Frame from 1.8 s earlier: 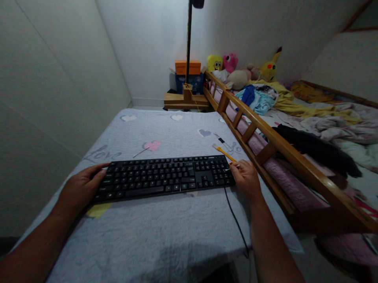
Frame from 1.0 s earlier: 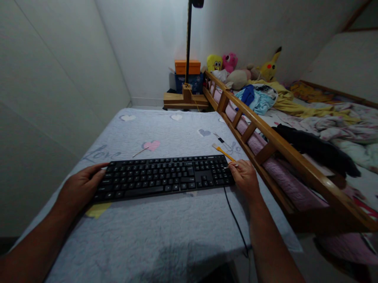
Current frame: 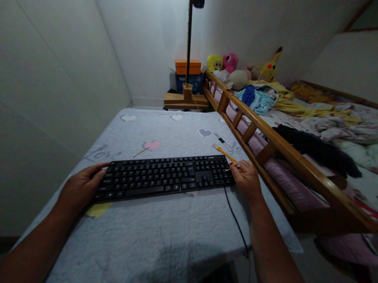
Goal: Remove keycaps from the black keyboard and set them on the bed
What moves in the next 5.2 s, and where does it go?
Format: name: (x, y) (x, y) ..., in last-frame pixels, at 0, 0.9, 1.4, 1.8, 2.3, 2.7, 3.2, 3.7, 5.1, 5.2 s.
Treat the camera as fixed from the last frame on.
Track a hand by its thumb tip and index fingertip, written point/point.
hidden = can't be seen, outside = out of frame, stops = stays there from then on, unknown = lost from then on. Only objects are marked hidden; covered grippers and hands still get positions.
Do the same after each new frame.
cotton swab: (230, 168) (226, 171) (226, 168) (225, 167) (223, 168) (222, 168) (225, 167) (223, 166) (227, 167) (227, 168)
right hand: (232, 166)/(230, 170) (228, 168)/(227, 174) (227, 167)/(225, 171) (226, 166)/(224, 170) (223, 167)/(220, 170) (224, 166)/(221, 170) (226, 165)/(224, 169) (225, 165)/(222, 169) (228, 166)/(226, 171) (228, 167)/(227, 172)

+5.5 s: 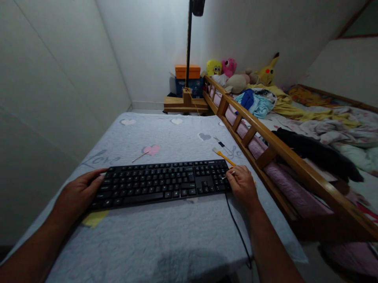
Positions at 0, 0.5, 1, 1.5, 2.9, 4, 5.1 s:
cotton swab: (227, 175) (226, 176) (224, 176) (225, 176) (222, 173) (221, 172) (217, 177)
right hand: (228, 173)/(227, 178) (227, 173)/(226, 178) (226, 173)/(225, 178) (226, 173)/(226, 178) (223, 172)/(221, 176) (222, 171)/(220, 174) (219, 175)/(218, 180)

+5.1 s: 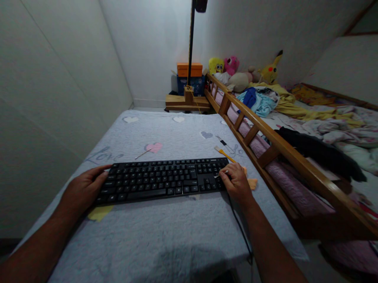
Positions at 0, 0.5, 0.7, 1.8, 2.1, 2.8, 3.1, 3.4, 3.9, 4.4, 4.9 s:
cotton swab: (220, 175) (223, 175) (224, 175) (217, 166) (216, 164) (220, 165) (219, 165) (217, 165) (222, 166) (222, 165) (222, 169)
right hand: (222, 172)/(220, 177) (226, 171)/(224, 177) (225, 171)/(224, 176) (217, 164)/(216, 169) (217, 164)/(216, 168) (221, 163)/(219, 166) (220, 163)/(218, 167) (219, 163)/(217, 167) (222, 163)/(221, 169) (222, 163)/(221, 167) (223, 165)/(223, 172)

